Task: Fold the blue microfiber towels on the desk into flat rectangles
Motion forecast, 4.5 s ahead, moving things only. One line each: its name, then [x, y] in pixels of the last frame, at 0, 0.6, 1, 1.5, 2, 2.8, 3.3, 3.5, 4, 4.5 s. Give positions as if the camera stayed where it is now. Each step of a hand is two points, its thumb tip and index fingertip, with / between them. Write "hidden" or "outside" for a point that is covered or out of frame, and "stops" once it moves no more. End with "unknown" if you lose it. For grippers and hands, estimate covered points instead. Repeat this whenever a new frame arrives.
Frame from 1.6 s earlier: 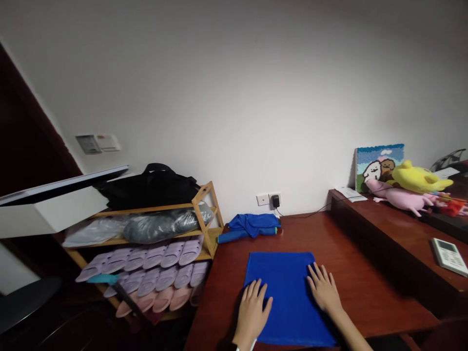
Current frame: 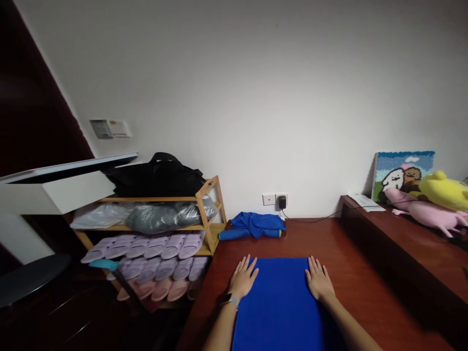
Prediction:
blue microfiber towel with white tag: [282, 300] [284, 299] [279, 299] [286, 304] [287, 308] [286, 308] [284, 307] stops
left hand: [259, 269]/[257, 257] [269, 265]/[265, 254] [305, 274]/[303, 263] [261, 271]/[255, 259] [264, 268]/[257, 257] [265, 287]/[257, 272] [258, 289]/[250, 274] [261, 285]/[252, 270] [314, 311]/[307, 288] [262, 319]/[252, 296]
right hand: [306, 270]/[309, 258] [307, 269]/[310, 258] [309, 271]/[310, 259] [308, 270]/[311, 259] [311, 282]/[314, 268] [311, 281]/[314, 268] [315, 296]/[317, 280] [313, 303]/[318, 286] stops

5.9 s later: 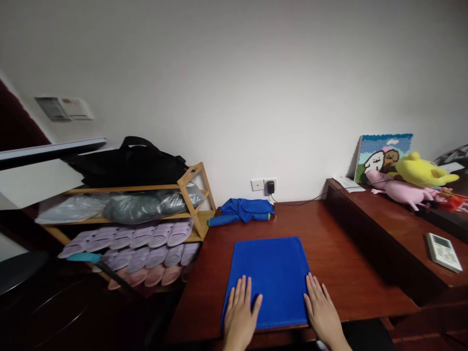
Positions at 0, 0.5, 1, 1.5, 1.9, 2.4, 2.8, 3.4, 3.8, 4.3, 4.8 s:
left hand: [260, 298]/[252, 277] [249, 299]/[239, 281] [248, 300]/[238, 281] [285, 288]/[280, 267] [281, 288]/[274, 268] [252, 292]/[242, 273] [255, 288]/[246, 270] [280, 289]/[274, 269] [251, 287]/[239, 270] [257, 275]/[246, 260] [281, 270]/[275, 255]
right hand: [303, 296]/[305, 276] [300, 285]/[303, 269] [299, 288]/[302, 269] [299, 288]/[301, 269] [299, 288]/[301, 270] [302, 292]/[304, 274] [302, 299]/[304, 279] [303, 302]/[305, 282] [303, 292]/[306, 274] [295, 269]/[298, 255] [296, 269]/[299, 255]

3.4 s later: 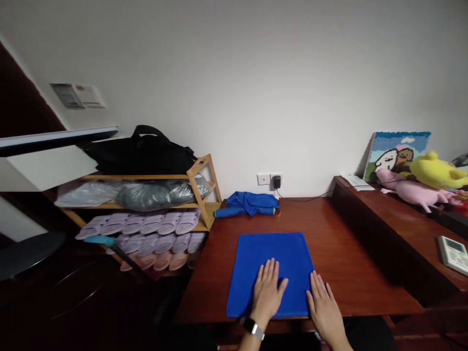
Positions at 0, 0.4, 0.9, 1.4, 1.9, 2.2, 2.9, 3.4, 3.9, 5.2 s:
left hand: [284, 280]/[278, 261] [255, 277]/[244, 260] [262, 265]/[251, 251] [285, 262]/[279, 248] [257, 260]/[246, 247] [256, 260]/[247, 245] [298, 245]/[295, 234] [251, 241]/[244, 231] [251, 240]/[245, 231] [250, 261]/[240, 248]
right hand: [306, 294]/[308, 275] [306, 284]/[309, 267] [299, 262]/[302, 249] [299, 262]/[302, 249] [299, 256]/[301, 245] [295, 243]/[298, 233] [296, 246]/[296, 235] [295, 243]/[298, 234] [295, 247]/[298, 237] [296, 249]/[300, 238]

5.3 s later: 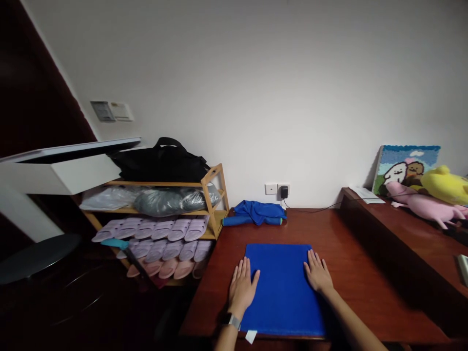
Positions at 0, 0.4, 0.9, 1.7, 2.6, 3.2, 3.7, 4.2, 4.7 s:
left hand: [259, 272]/[248, 259] [259, 272]/[248, 258] [302, 282]/[295, 262] [250, 290]/[241, 273] [316, 313]/[315, 286] [258, 303]/[251, 281] [258, 303]/[252, 281] [316, 283]/[313, 265] [265, 281]/[255, 264]
right hand: [306, 263]/[310, 252] [309, 289]/[314, 273] [308, 288]/[313, 272] [306, 282]/[311, 267] [312, 310]/[311, 291] [312, 307]/[314, 288] [309, 280]/[313, 266] [311, 285]/[309, 270] [310, 280]/[313, 267]

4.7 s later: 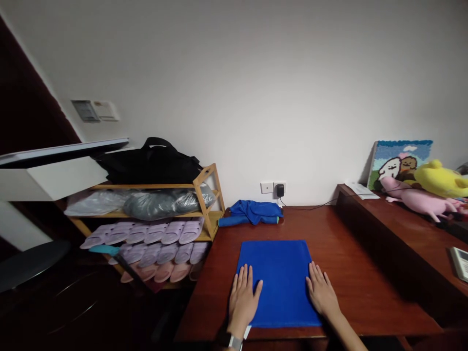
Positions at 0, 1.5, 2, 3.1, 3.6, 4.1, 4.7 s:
left hand: [261, 281]/[252, 265] [298, 263]/[294, 249] [254, 255]/[246, 245] [298, 249]/[294, 240] [252, 247]/[247, 239] [252, 248]/[247, 239] [275, 242]/[272, 233]

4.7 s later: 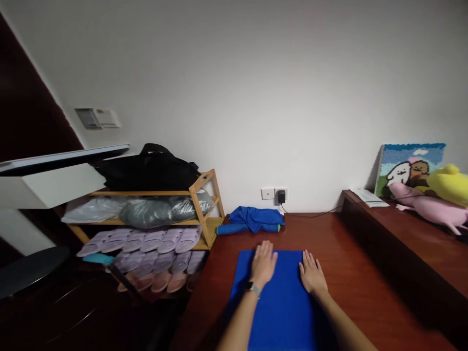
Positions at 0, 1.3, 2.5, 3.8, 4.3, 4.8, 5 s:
left hand: [275, 254]/[273, 244] [255, 258]/[249, 247] [253, 285]/[242, 270] [245, 307]/[236, 286] [257, 306]/[249, 282] [276, 324]/[272, 296] [242, 317]/[238, 295]
right hand: [300, 264]/[304, 253] [303, 277]/[306, 264] [307, 287]/[311, 271] [310, 303]/[313, 284] [313, 328]/[314, 304] stops

